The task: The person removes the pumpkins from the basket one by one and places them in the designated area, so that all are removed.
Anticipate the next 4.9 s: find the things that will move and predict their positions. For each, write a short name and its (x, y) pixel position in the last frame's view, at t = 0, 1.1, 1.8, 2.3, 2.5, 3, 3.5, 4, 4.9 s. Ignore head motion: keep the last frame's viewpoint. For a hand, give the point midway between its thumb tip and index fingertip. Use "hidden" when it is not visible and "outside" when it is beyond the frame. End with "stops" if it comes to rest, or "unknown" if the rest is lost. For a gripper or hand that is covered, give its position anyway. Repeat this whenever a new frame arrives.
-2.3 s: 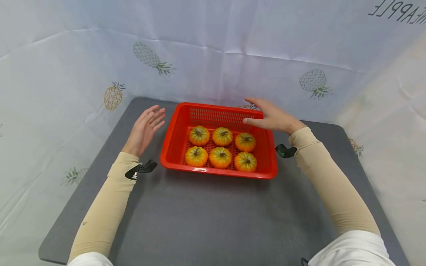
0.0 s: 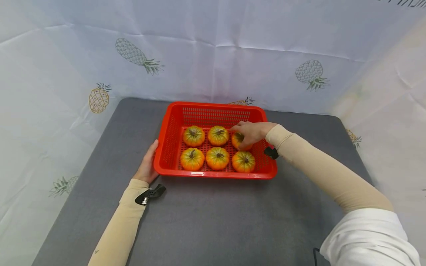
small orange pumpkin: (242, 140) (241, 139) (240, 132) (243, 129) (245, 127) (250, 122) (257, 118) (268, 114) (284, 115)
right hand: (233, 140) (235, 140) (235, 134) (239, 132) (240, 130) (244, 124) (252, 119) (262, 114) (278, 114)

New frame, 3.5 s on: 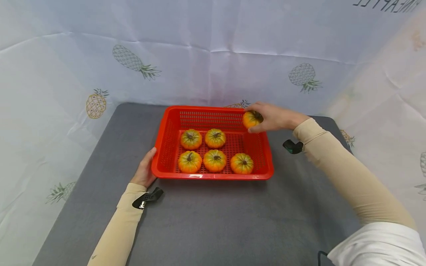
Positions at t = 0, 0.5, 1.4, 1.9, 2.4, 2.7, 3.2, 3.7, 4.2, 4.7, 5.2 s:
small orange pumpkin: (252, 120) (263, 116) (278, 116) (280, 119) (278, 123) (276, 125) (273, 130) (272, 134) (271, 137) (272, 139) (272, 141)
right hand: (247, 120) (257, 116) (272, 115) (274, 117) (273, 123) (271, 125) (270, 130) (268, 133) (267, 137) (265, 141) (266, 142)

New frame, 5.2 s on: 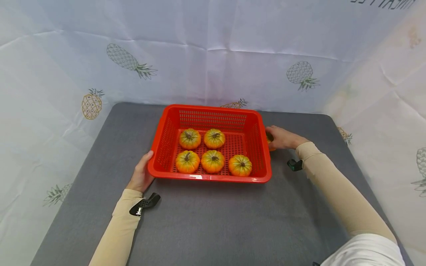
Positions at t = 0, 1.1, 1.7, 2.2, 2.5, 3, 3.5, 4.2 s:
right hand: (263, 141) (264, 140) (268, 134) (271, 125) (269, 120) (261, 121) (252, 126) (242, 135)

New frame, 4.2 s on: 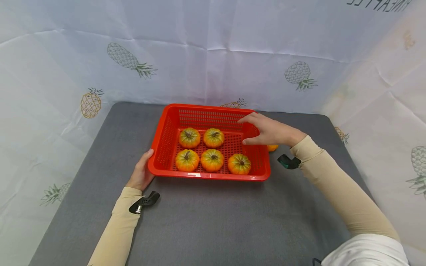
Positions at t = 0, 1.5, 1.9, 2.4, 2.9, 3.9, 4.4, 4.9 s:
right hand: (242, 134) (231, 156) (233, 161) (233, 163) (233, 162) (233, 167) stops

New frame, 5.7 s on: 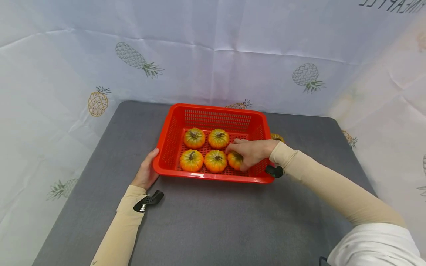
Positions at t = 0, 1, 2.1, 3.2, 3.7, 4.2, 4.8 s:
small orange pumpkin: (237, 160) (237, 154) (246, 142) (256, 135) (259, 133) (264, 132) (269, 131)
right hand: (233, 163) (233, 158) (241, 146) (252, 136) (256, 136) (261, 134) (267, 132)

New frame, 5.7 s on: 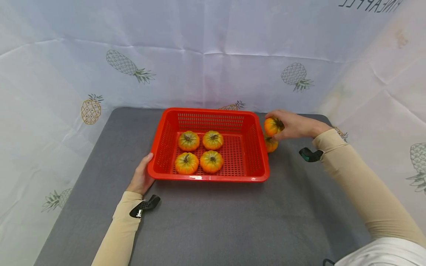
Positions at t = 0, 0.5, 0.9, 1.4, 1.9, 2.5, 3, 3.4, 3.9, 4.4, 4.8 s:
small orange pumpkin: (274, 126) (285, 126) (291, 128) (293, 131) (291, 132) (290, 134) (289, 138) (288, 140) stops
right hand: (271, 128) (281, 127) (287, 129) (290, 130) (289, 132) (288, 135) (287, 138) (286, 139) stops

